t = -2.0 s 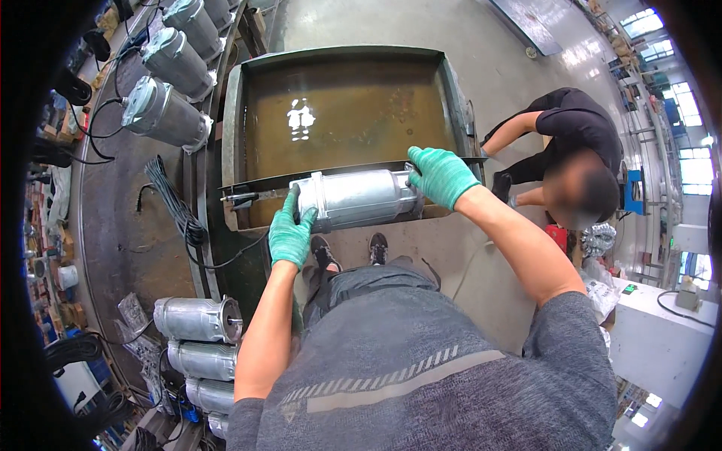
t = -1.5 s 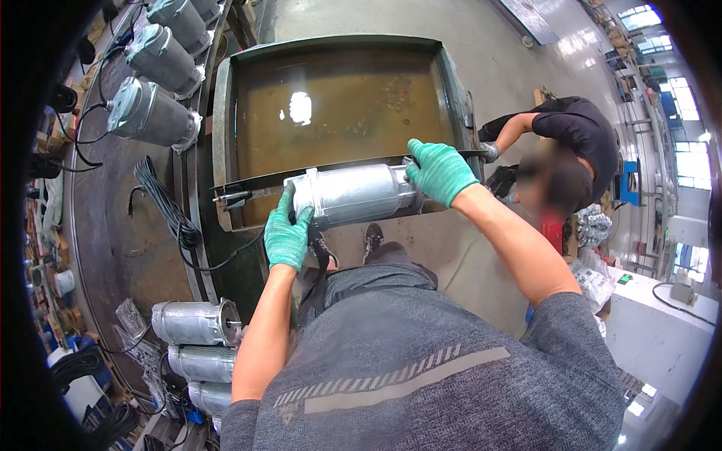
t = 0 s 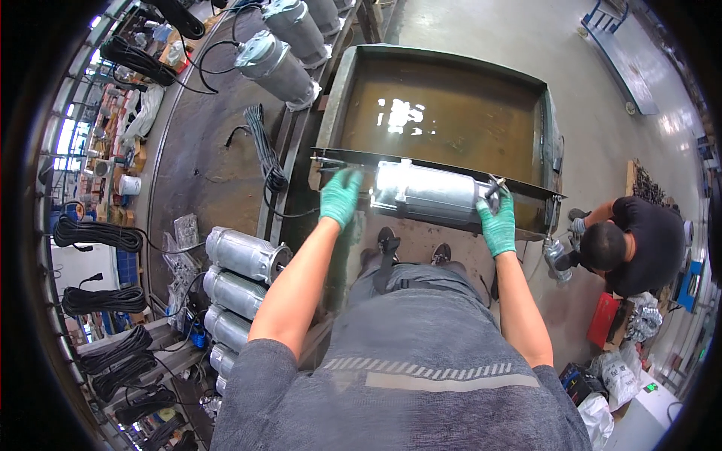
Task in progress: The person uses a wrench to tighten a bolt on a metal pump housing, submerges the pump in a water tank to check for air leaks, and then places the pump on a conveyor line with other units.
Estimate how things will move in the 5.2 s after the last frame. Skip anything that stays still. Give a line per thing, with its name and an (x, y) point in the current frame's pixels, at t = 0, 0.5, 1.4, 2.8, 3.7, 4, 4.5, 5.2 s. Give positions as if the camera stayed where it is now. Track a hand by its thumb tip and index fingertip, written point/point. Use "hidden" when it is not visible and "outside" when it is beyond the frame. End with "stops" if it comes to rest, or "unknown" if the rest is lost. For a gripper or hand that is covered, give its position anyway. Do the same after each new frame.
silver pump housing with black power cable: (429, 192) (431, 196) (448, 198) (432, 193) stops
small metal air valve fitting: (329, 162) (329, 170) (368, 187) (362, 185) (357, 184) (361, 185) (359, 185) (365, 185)
left hand: (357, 178)/(349, 170) (324, 160)/(322, 162) (362, 180)/(365, 185) (356, 176)/(366, 177) (353, 189)/(357, 180) (358, 182)/(366, 178) (355, 190)/(362, 174) (362, 189)/(368, 185)
right hand: (478, 202)/(496, 182) (488, 197)/(497, 185) (498, 200)/(510, 189) (485, 199)/(494, 185) (483, 196)/(492, 185) (485, 198)/(494, 188) (484, 197)/(494, 183) (488, 201)/(498, 187)

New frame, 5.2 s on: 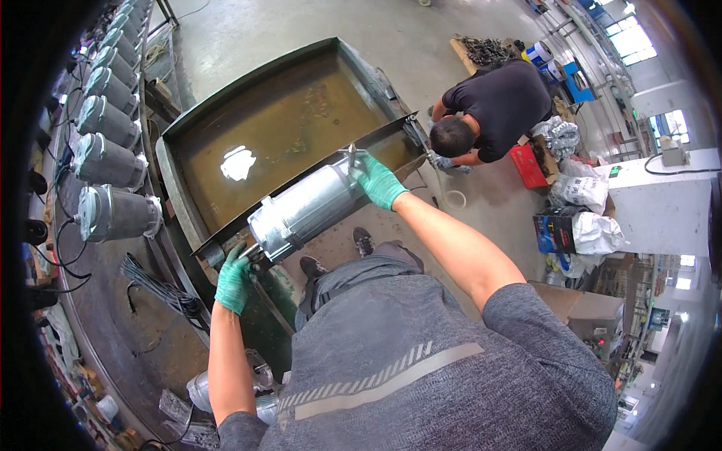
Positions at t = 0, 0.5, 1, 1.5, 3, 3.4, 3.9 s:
metal air chuck with hose: (420, 136) (420, 136) (420, 136) (420, 136) (252, 285) (252, 296) (253, 300)
left hand: (250, 257)/(251, 249) (236, 242)/(252, 260) (257, 262)/(248, 263) (239, 251)/(251, 265) (205, 267)/(218, 263) (222, 262)/(231, 266) (230, 260)/(237, 263)
right hand: (350, 172)/(348, 154) (352, 171)/(351, 156) (356, 171)/(356, 157) (345, 173)/(343, 155) (350, 198)/(354, 189) (344, 169)/(341, 145) (349, 167)/(340, 154)

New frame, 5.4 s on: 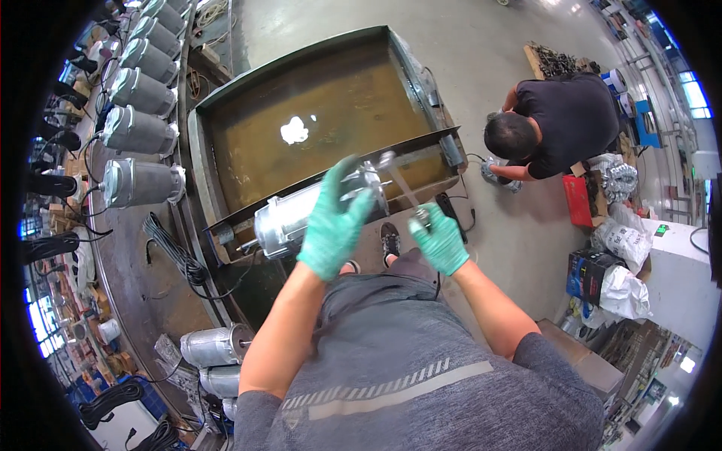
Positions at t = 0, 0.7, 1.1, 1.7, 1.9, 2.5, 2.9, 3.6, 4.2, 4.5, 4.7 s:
silver pump housing with black power cable: (302, 214) (302, 214) (263, 208) (255, 128) (271, 133) (301, 130) (300, 136) (307, 135) (317, 130) (323, 129) (325, 131)
small metal air valve fitting: (247, 245) (247, 245) (247, 245) (243, 152) (256, 155) (258, 169) (252, 175) (250, 175) (249, 173) hidden hidden
metal air chuck with hose: (405, 188) (456, 155) stops
left hand: (370, 192)/(357, 164) (263, 271)/(246, 264) (234, 279)/(236, 290) (214, 186)/(217, 196) (235, 176)/(236, 183) (240, 180)/(236, 189) (243, 184)/(238, 196) (238, 188)/(234, 199) (236, 189)/(235, 186) (233, 192)/(232, 191) (231, 193)/(232, 192)
right hand: (410, 224)/(418, 211) (446, 174)/(455, 160) (360, 177)/(370, 168) (352, 94)/(364, 91) (346, 107)/(358, 103) (331, 131)/(327, 124) (323, 140)/(321, 137) (312, 154)/(314, 146) (300, 157)/(299, 150) (292, 158)/(289, 153) (291, 159)/(288, 156)

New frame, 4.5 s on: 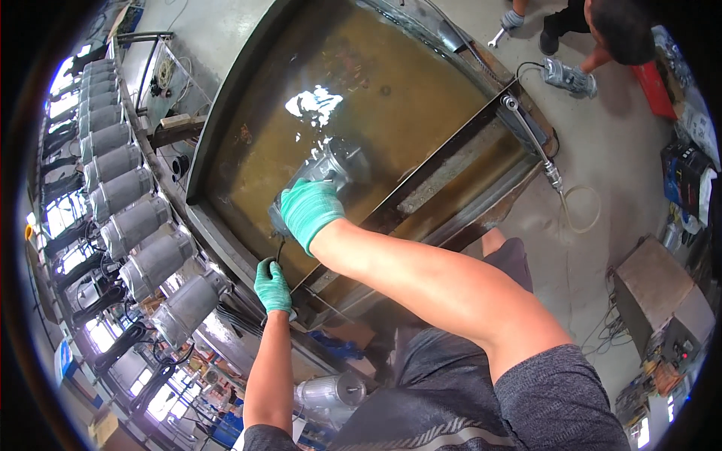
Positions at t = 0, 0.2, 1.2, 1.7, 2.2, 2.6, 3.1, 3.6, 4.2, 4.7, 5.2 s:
silver pump housing with black power cable: (310, 180) (311, 182) (316, 189) (319, 187) (312, 183) (307, 200) (327, 182) (329, 176) stops
right hand: (304, 215)/(300, 208) (304, 218)/(300, 213) (291, 233)/(288, 227) (299, 224)/(295, 219) (304, 210)/(302, 203) (324, 201)/(319, 187) (336, 159)/(335, 154) (337, 149)/(337, 144) (379, 129)/(377, 119) stops

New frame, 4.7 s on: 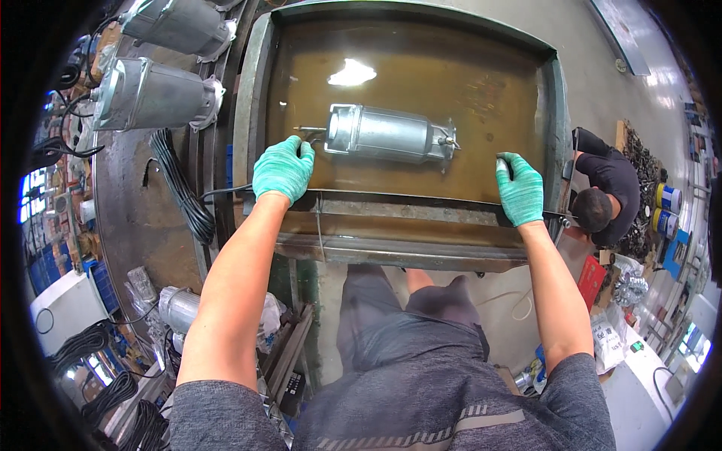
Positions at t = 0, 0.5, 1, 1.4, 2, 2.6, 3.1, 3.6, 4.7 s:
silver pump housing with black power cable: (386, 134) (385, 135) (384, 135) (382, 134) (379, 133) (437, 133) (400, 188) (342, 214) (364, 243)
small metal air valve fitting: (311, 129) (310, 130) (313, 129) (316, 129) (319, 132) (302, 152) (279, 181) (235, 197) (273, 221)
left hand: (305, 145)/(297, 149) (303, 145)/(297, 149) (299, 148)/(291, 139) (300, 147)/(292, 136) (300, 144)/(296, 137) (295, 155)/(287, 139) (215, 183)/(220, 211) (170, 220)/(186, 242) (275, 269)/(254, 247)
right hand: (500, 161)/(501, 157) (499, 162)/(501, 157) (486, 160)/(490, 144) (452, 145)/(460, 135) (444, 134)/(452, 127) (504, 85)/(523, 84) (543, 139)/(536, 128) (467, 172)/(466, 163) (449, 236)/(450, 219)

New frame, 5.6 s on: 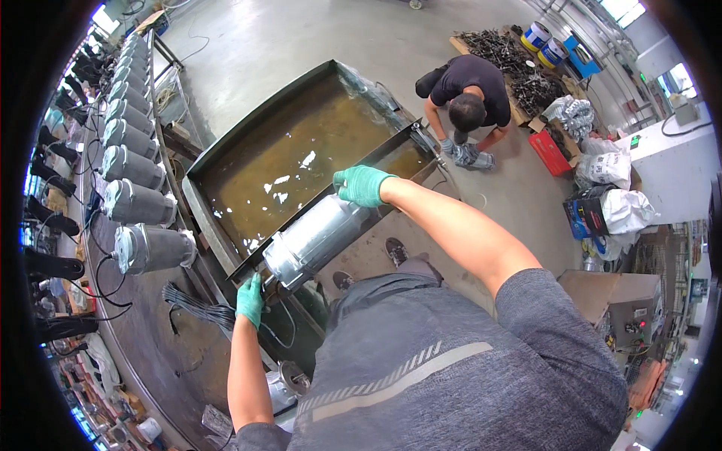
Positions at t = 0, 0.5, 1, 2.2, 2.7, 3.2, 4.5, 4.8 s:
small metal air valve fitting: (266, 282) (267, 281) (266, 282) (254, 269) (250, 275) stops
left hand: (257, 273)/(262, 277) (257, 274)/(262, 273) (256, 275)/(267, 278) (238, 272)/(255, 281) (294, 265)/(268, 252) stops
right hand: (339, 195)/(340, 190) (339, 190)/(339, 187) (339, 191)/(339, 187) (350, 182)/(350, 183) (362, 184)/(364, 179) (346, 191)/(358, 173) (364, 186)/(354, 192) (350, 182)/(358, 177)

